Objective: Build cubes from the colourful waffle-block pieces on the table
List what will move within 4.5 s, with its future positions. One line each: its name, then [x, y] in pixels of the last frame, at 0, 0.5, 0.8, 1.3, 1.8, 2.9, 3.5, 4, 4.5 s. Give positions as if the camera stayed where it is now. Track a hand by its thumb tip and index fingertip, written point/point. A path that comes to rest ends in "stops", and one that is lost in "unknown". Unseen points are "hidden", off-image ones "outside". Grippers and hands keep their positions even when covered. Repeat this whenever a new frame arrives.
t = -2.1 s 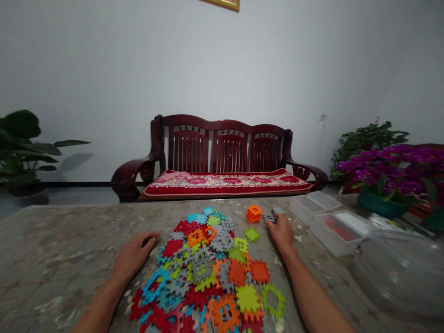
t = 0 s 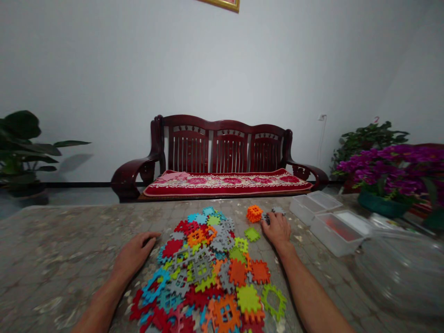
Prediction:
grey waffle piece: hidden hidden hidden [228, 229] [230, 232] [274, 230] [272, 214] [278, 212] [278, 212]
right hand: [264, 221]/[268, 216] [269, 222]/[270, 218] [270, 222]/[270, 218] [234, 233]/[231, 224] [228, 241]/[227, 226] [278, 235]/[278, 224] [272, 220]/[275, 211] [265, 221]/[263, 218] [219, 242]/[216, 223]

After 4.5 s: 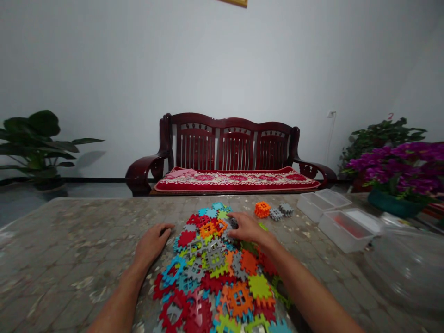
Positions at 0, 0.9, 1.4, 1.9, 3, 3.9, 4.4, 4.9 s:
solid grey waffle piece: [230, 224] [235, 228] [274, 225] [279, 228] [276, 211] hidden hidden [276, 212]
right hand: [229, 235]/[226, 217] [233, 238]/[227, 217] [275, 232]/[274, 217] [284, 234]/[282, 221] [278, 215]/[280, 206] [269, 215]/[266, 200] [269, 214]/[267, 200] [278, 218]/[284, 214]

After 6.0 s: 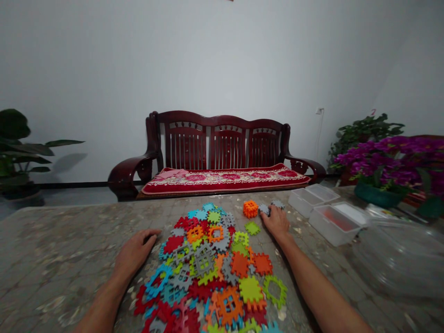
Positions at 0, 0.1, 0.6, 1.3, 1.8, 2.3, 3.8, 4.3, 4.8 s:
left hand: [154, 235]/[159, 233] [154, 235]/[160, 234] [154, 234]/[160, 233] [154, 236]/[160, 234] [154, 235]/[161, 234] [155, 237]/[161, 234] [157, 245]/[159, 233] [156, 256]/[158, 241] [155, 256]/[158, 242]
right hand: [263, 212]/[269, 209] [263, 212]/[269, 209] [262, 214]/[269, 209] [279, 216]/[276, 214] [279, 213]/[274, 215] [280, 212]/[274, 215] [265, 223]/[260, 224] [244, 234]/[242, 225] [225, 236]/[222, 233]

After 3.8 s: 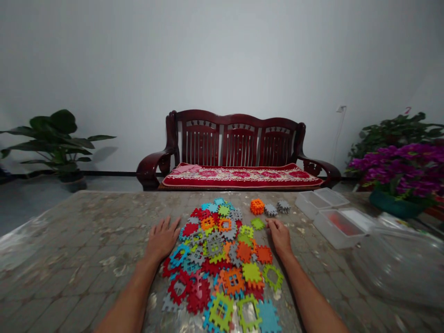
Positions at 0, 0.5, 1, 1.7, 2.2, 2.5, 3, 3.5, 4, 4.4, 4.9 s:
solid grey waffle piece: hidden hidden hidden [233, 222] [238, 219] [266, 223] [278, 229] [278, 228] [282, 228] [276, 208] [270, 206]
right hand: [269, 221]/[265, 221] [250, 228]/[248, 220] [233, 228]/[230, 226] [230, 232]/[227, 227] [245, 227]/[233, 212] [275, 231]/[263, 214] [278, 232]/[284, 221] [281, 233]/[283, 222] [285, 232]/[287, 223] [277, 211]/[283, 203] [272, 209]/[278, 200]

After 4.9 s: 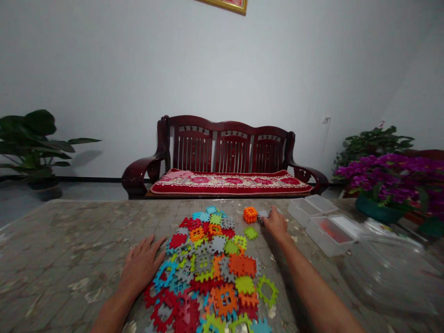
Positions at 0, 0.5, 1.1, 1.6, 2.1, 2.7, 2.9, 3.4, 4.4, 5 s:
right hand: [265, 217]/[271, 207] [261, 217]/[268, 209] [267, 215]/[275, 210] [266, 218]/[274, 213] [260, 219]/[273, 210] [261, 219]/[271, 210] [261, 220]/[272, 209] [265, 224]/[276, 214] [270, 227]/[268, 214] [269, 228]/[266, 214]

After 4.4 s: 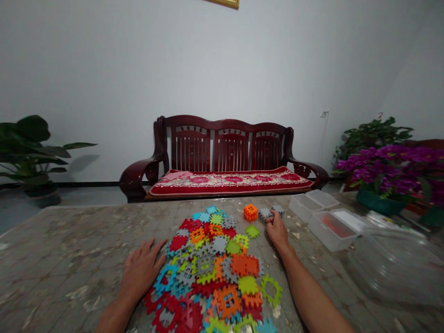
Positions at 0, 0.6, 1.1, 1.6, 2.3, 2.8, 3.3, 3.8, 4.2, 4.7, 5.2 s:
grey waffle piece with window holes: hidden [228, 222] [228, 222] [228, 222] [228, 222] [228, 222] [228, 222] [228, 222] [229, 223] [258, 226] [272, 231]
right hand: [271, 224]/[269, 212] [271, 226]/[268, 211] [277, 226]/[275, 215] [276, 225]/[273, 214] [255, 217]/[261, 203] [243, 213]/[253, 195] [247, 213]/[254, 198] [237, 219]/[238, 209] [228, 226]/[229, 217] [258, 232]/[257, 216] [276, 238]/[277, 225]

